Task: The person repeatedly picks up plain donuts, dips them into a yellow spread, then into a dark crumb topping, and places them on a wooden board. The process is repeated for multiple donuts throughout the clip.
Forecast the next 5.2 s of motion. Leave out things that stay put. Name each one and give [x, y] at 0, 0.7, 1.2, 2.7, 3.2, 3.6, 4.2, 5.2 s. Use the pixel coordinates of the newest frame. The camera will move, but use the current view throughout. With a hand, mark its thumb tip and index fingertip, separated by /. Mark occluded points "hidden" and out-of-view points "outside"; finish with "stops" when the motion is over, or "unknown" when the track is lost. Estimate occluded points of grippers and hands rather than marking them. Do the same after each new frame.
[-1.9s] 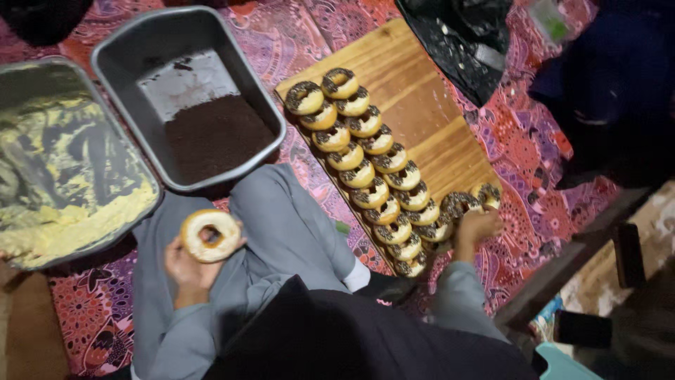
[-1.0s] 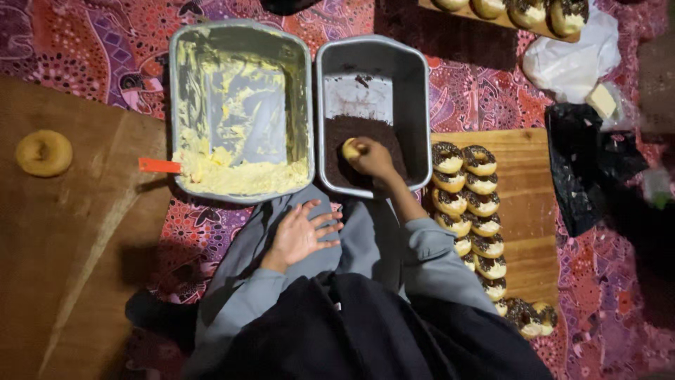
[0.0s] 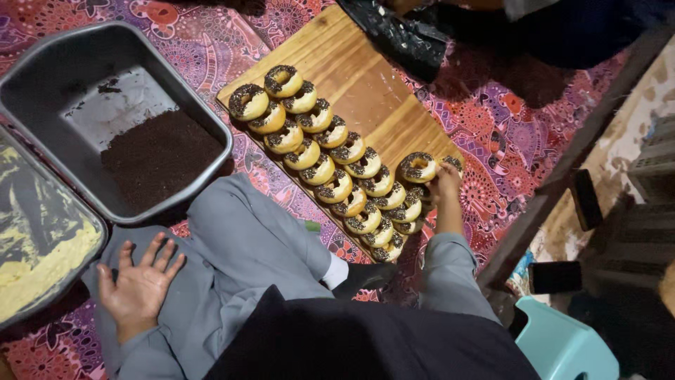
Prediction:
golden-brown plain donut: outside outside outside outside outside outside [115, 341] outside
left hand: [95, 264]/[129, 242] [94, 254]/[129, 231] [96, 254]/[128, 228] [44, 315]/[53, 303] outside outside outside outside
right hand: [435, 160]/[439, 154] [325, 133]/[334, 111] [285, 103]/[295, 56] [222, 169]/[220, 162] [149, 328]/[127, 325] [96, 347]/[76, 348] [118, 321]/[115, 325] outside

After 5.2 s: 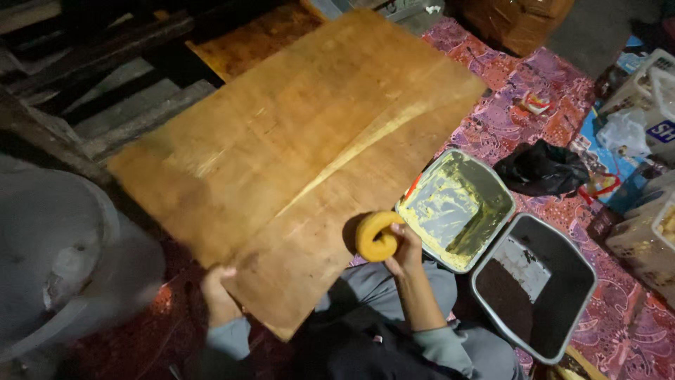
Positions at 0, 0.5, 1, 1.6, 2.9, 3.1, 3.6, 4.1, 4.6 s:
golden-brown plain donut: [379, 235] [315, 203] [432, 247] hidden hidden hidden hidden outside [446, 296]
thin plywood sheet: [301, 164] [187, 173] [240, 129] [187, 50] [171, 47] stops
wooden board piled with plain donuts: hidden hidden hidden hidden outside outside outside outside [262, 2]
left hand: [224, 270]/[231, 260] [218, 305]/[223, 285] [329, 212]/[333, 204] [243, 66]/[256, 75] outside outside outside unknown
right hand: [394, 226]/[377, 216] [321, 186]/[311, 187] [447, 235]/[433, 224] [609, 208]/[592, 198] [559, 215]/[546, 209] [558, 217]/[546, 212] [558, 283]/[546, 277] outside/[522, 379] [468, 288]/[458, 279]

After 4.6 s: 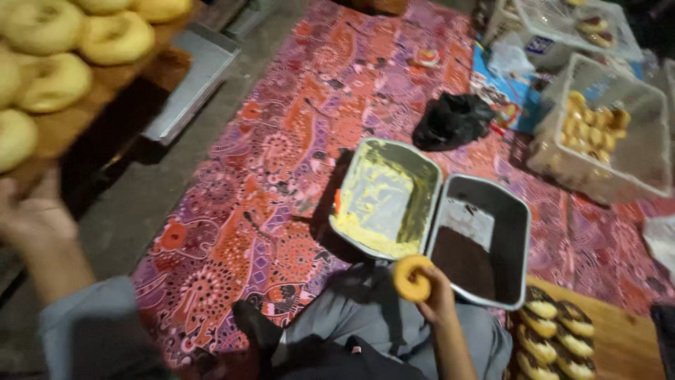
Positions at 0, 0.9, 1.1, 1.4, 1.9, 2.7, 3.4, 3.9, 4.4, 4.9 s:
golden-brown plain donut: [413, 278] [334, 195] [315, 176] [285, 145] stops
wooden board piled with plain donuts: [74, 69] [78, 155] [121, 169] [141, 190] [311, 171] [253, 221] [263, 209] [247, 201] stops
ring donut: hidden outside outside outside outside outside outside [207, 217] [279, 281] [372, 258]
ring donut: hidden outside outside outside outside outside outside [170, 217] [251, 276] [367, 249]
left hand: [8, 189]/outside [102, 329]/[99, 311] [105, 349]/[100, 328] [121, 334]/[117, 312] [180, 318]/[189, 293] [127, 314]/[153, 299] [157, 257]/[167, 254] [233, 259]/[209, 253] [289, 289]/[266, 278] [334, 280]/[325, 267]
right hand: [427, 270]/[415, 263] [204, 81]/[203, 59] [255, 104]/[236, 109] [285, 188]/[259, 176] [401, 298]/[409, 272] [337, 253]/[317, 243] [314, 291]/[308, 286] [295, 294]/[290, 302] [332, 289]/[324, 288] [365, 280]/[369, 273]

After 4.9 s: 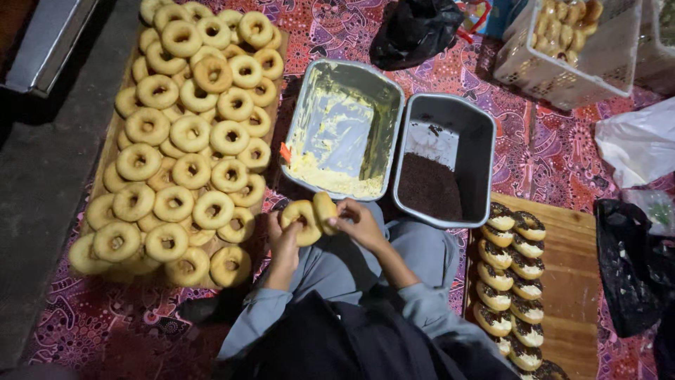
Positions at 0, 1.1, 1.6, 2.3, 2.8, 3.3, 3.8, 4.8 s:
ring donut: [325, 212] [338, 190] [349, 250] [411, 234] [430, 188] [510, 223] [499, 202] [499, 202]
ring donut: [299, 222] [310, 217] [313, 236] [386, 239] [391, 225] [382, 230] [378, 230] [425, 194]
left hand: [300, 223]/[288, 210] [279, 202]/[299, 191] [281, 209]/[302, 198] [331, 209]/[353, 201] [338, 224]/[357, 223] [326, 221]/[344, 219] [325, 227]/[344, 226] [357, 221]/[370, 221]
right hand: [332, 219]/[336, 211] [326, 200]/[325, 181] [334, 238]/[328, 218] [371, 250]/[375, 215] [408, 198]/[409, 187] [513, 238]/[509, 228] [500, 208]/[505, 203] [412, 205]/[413, 196]

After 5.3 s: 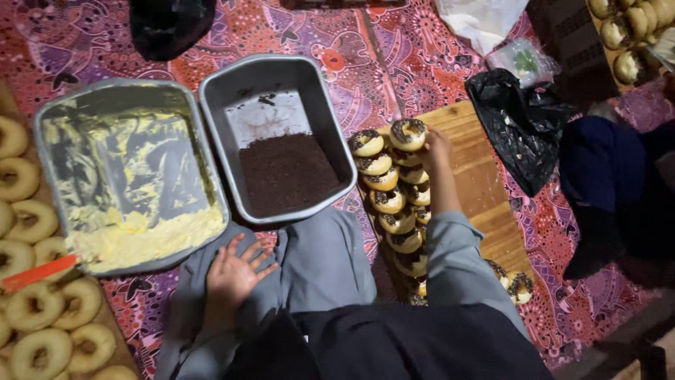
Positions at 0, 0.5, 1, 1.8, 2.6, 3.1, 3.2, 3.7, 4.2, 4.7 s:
gray tub of chocolate sprinkles: [277, 138] [277, 138] [277, 138] [277, 138] [277, 138] [277, 138] [277, 138] [277, 138] [277, 138] [264, 132]
left hand: [221, 247]/[242, 235] [217, 248]/[241, 235] [218, 247]/[238, 235] [219, 246]/[239, 235] [219, 247]/[239, 234] [218, 247]/[239, 234] [219, 247]/[239, 234] [222, 246]/[239, 234] [240, 300]/[239, 294] outside
right hand: [426, 126]/[423, 119] [405, 153]/[413, 144] [366, 186]/[394, 158] [359, 174]/[386, 140] [358, 169]/[384, 138] [359, 155]/[382, 130] [356, 155]/[382, 128] [342, 159]/[346, 149] [309, 189]/[299, 194] [316, 167]/[327, 157]

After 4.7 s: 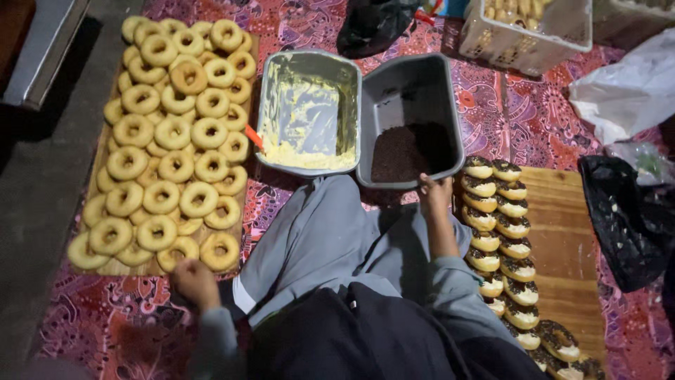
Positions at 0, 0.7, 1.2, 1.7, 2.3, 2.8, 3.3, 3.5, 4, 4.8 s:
gray tub of chocolate sprinkles: [409, 121] [410, 141] stops
ring donut: [156, 232] [141, 225] [307, 219] [320, 161] [313, 170] [305, 174] [357, 178] [348, 193] [392, 178] [555, 319]
ring donut: [111, 235] [123, 237] [291, 235] [297, 214] [299, 204] [300, 204] [332, 207] [332, 205] [344, 229] [294, 206]
left hand: [194, 254]/[192, 256] [132, 223]/[109, 242] [262, 226]/[246, 215] [263, 197]/[282, 192] [267, 195]/[284, 184] [269, 194]/[291, 183] [313, 194]/[330, 184] [323, 191]/[339, 183] [332, 207]/[348, 203] [310, 194]/[328, 188]
right hand: [425, 173]/[437, 169] [425, 182]/[423, 180] [315, 211]/[313, 202] [312, 167]/[312, 157] [299, 173]/[300, 165] [309, 188]/[303, 177] [352, 191]/[357, 173] [355, 213]/[355, 185] [391, 186]/[390, 171] [567, 331]/[575, 329]

